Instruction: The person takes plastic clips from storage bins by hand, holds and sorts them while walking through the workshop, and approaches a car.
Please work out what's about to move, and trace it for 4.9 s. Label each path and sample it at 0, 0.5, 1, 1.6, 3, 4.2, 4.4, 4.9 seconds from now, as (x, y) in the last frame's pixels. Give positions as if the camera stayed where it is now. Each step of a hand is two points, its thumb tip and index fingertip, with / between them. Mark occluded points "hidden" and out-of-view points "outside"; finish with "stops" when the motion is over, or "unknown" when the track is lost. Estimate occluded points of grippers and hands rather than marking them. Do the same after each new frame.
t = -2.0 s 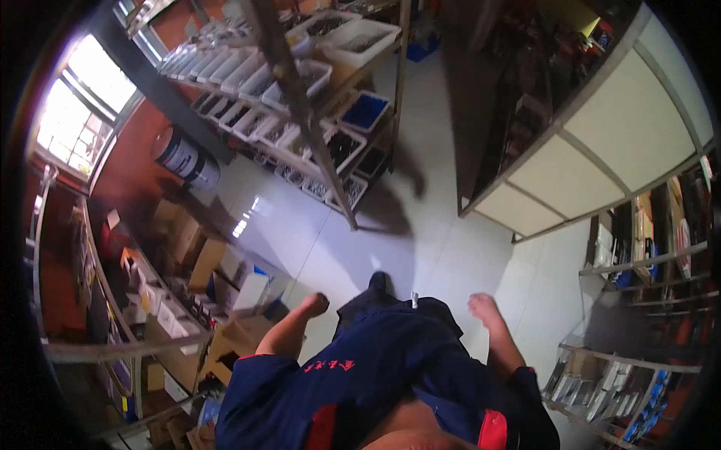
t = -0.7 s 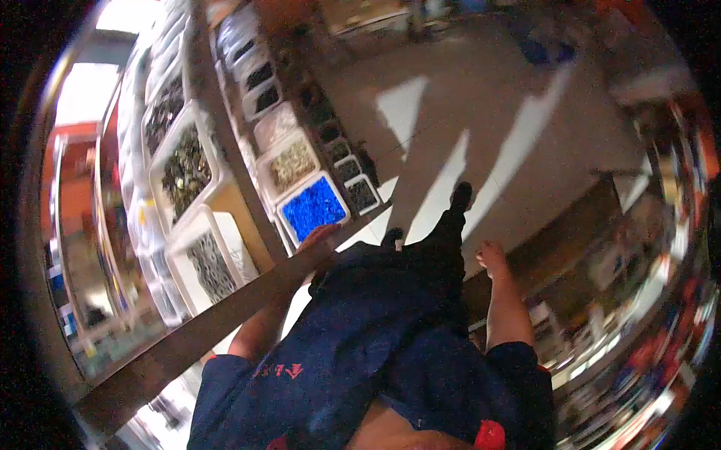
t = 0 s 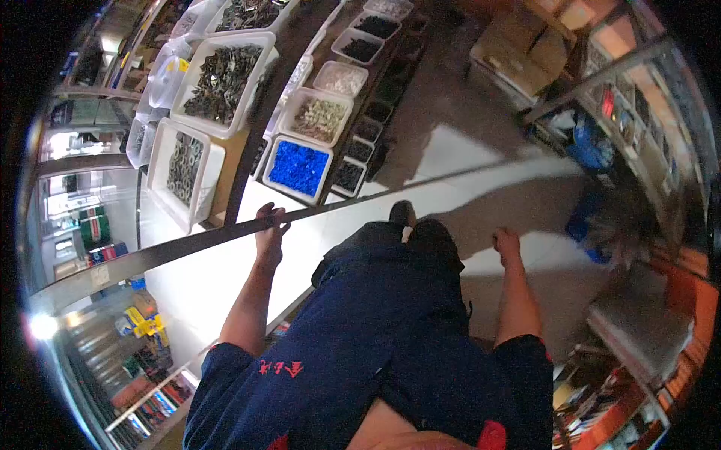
left hand: (280, 212)/(272, 203) (275, 202)/(271, 201) (360, 181)/(363, 186) (280, 79)/(272, 75) (287, 71)/(284, 71) (415, 43)/(419, 26) (414, 75)/(414, 65) (412, 87)/(411, 74)
right hand: (496, 229)/(494, 230) (534, 173)/(534, 175) (534, 177)/(532, 180) (493, 210)/(490, 215) (498, 238)/(498, 238) (543, 154)/(542, 158) (541, 169)/(541, 172) (506, 132)/(505, 132)

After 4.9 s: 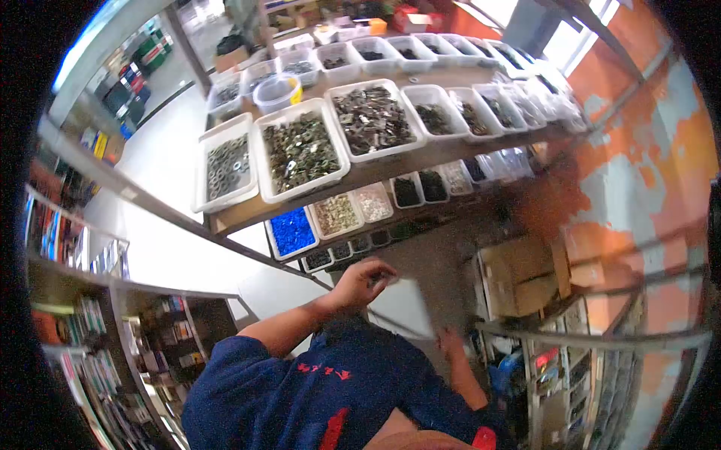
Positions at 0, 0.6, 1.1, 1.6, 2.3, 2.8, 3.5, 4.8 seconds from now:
left hand: (383, 280)/(390, 273) (372, 244)/(375, 244) (314, 315)/(319, 318) (361, 313)/(360, 313) (469, 371)/(467, 371) (483, 422)/(481, 422) (498, 435)/(496, 433) outside
right hand: (438, 331)/(438, 331) (441, 354)/(443, 353) (468, 351)/(464, 354) (490, 365)/(485, 365) outside outside outside outside

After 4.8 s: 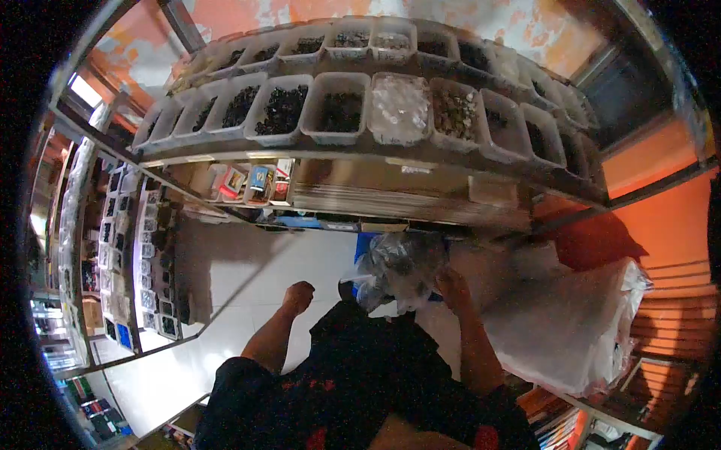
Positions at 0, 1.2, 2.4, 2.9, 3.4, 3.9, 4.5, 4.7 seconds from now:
left hand: (309, 294)/(313, 291) (292, 282)/(296, 282) (313, 309)/(313, 311) (309, 281)/(308, 280) (311, 292)/(309, 291) (303, 304)/(304, 304) (294, 298)/(298, 296) (294, 294)/(298, 291)
right hand: (437, 283)/(440, 272) (390, 162)/(399, 125) (409, 171)/(412, 132) (407, 162)/(402, 139) (411, 128)/(416, 114) (370, 100)/(370, 80) (384, 113)/(381, 97) (415, 198)/(411, 186)

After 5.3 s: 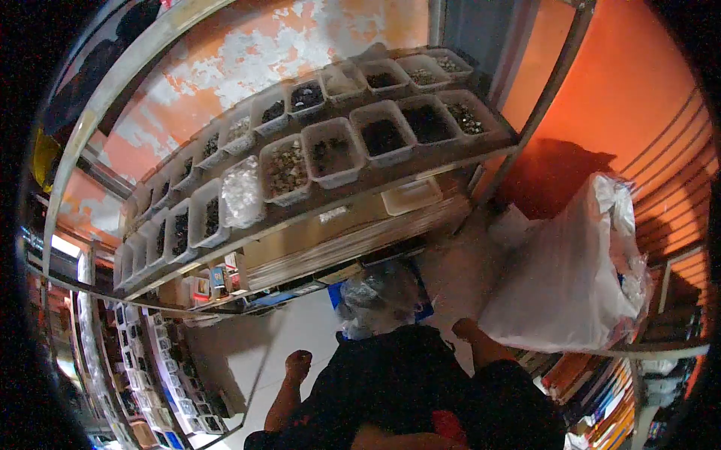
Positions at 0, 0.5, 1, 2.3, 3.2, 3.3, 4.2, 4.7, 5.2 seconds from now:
left hand: (311, 357)/(311, 356) (332, 357)/(330, 353) (297, 389)/(299, 387) (153, 445)/(148, 439) (140, 437)/(141, 435) (140, 437)/(141, 436) (124, 411)/(124, 407) (132, 393)/(132, 391) (136, 394)/(135, 392)
right hand: (456, 332)/(461, 333) (454, 303)/(454, 303) (428, 310)/(429, 310) (234, 345)/(237, 343) (193, 372)/(196, 370) (189, 372)/(192, 368) (185, 362)/(189, 358) (175, 340)/(178, 337) (176, 332)/(180, 330)

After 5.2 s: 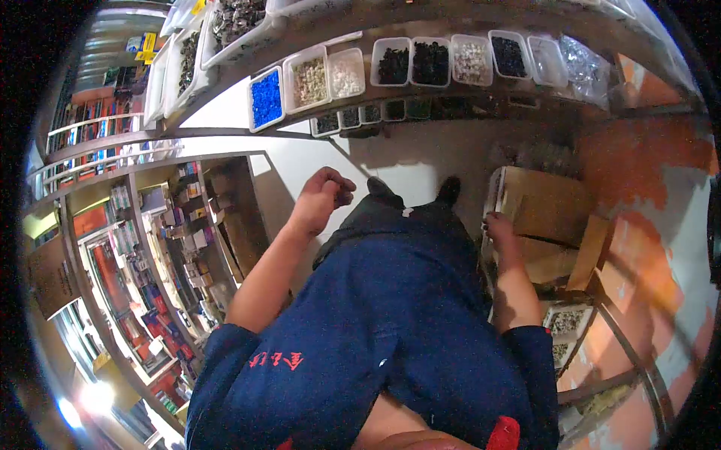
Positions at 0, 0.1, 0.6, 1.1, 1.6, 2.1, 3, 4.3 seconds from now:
single white plastic clip: hidden hidden hidden (282, 236) (336, 219) hidden hidden hidden
left hand: (334, 184)/(342, 180) (331, 186)/(338, 183) (300, 202)/(306, 201) (282, 233)/(284, 231) (331, 221)/(343, 214) (362, 213)/(380, 206) (335, 39)/(339, 33) (347, 32)/(356, 24)
right hand: (485, 217)/(486, 213) (481, 217)/(483, 212) (463, 232)/(466, 230) (391, 263)/(394, 258) (341, 237)/(339, 223) (361, 218)/(362, 206) (359, 182)/(360, 182) (360, 192)/(360, 194)

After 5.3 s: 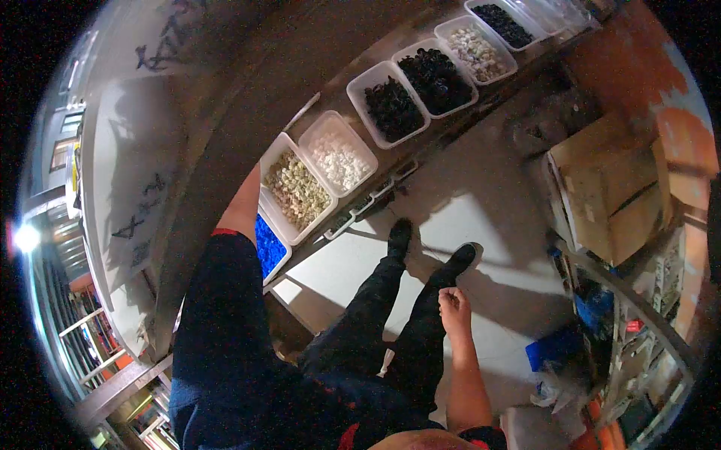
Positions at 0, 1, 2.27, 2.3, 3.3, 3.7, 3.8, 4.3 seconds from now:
handful of white plastic clips: hidden (310, 406) outside outside outside outside stops
left hand: (264, 78)/(271, 79) (290, 394)/(290, 387) outside outside outside outside outside outside
right hand: (442, 293)/(441, 294) (384, 415)/(376, 410) outside outside outside outside outside outside

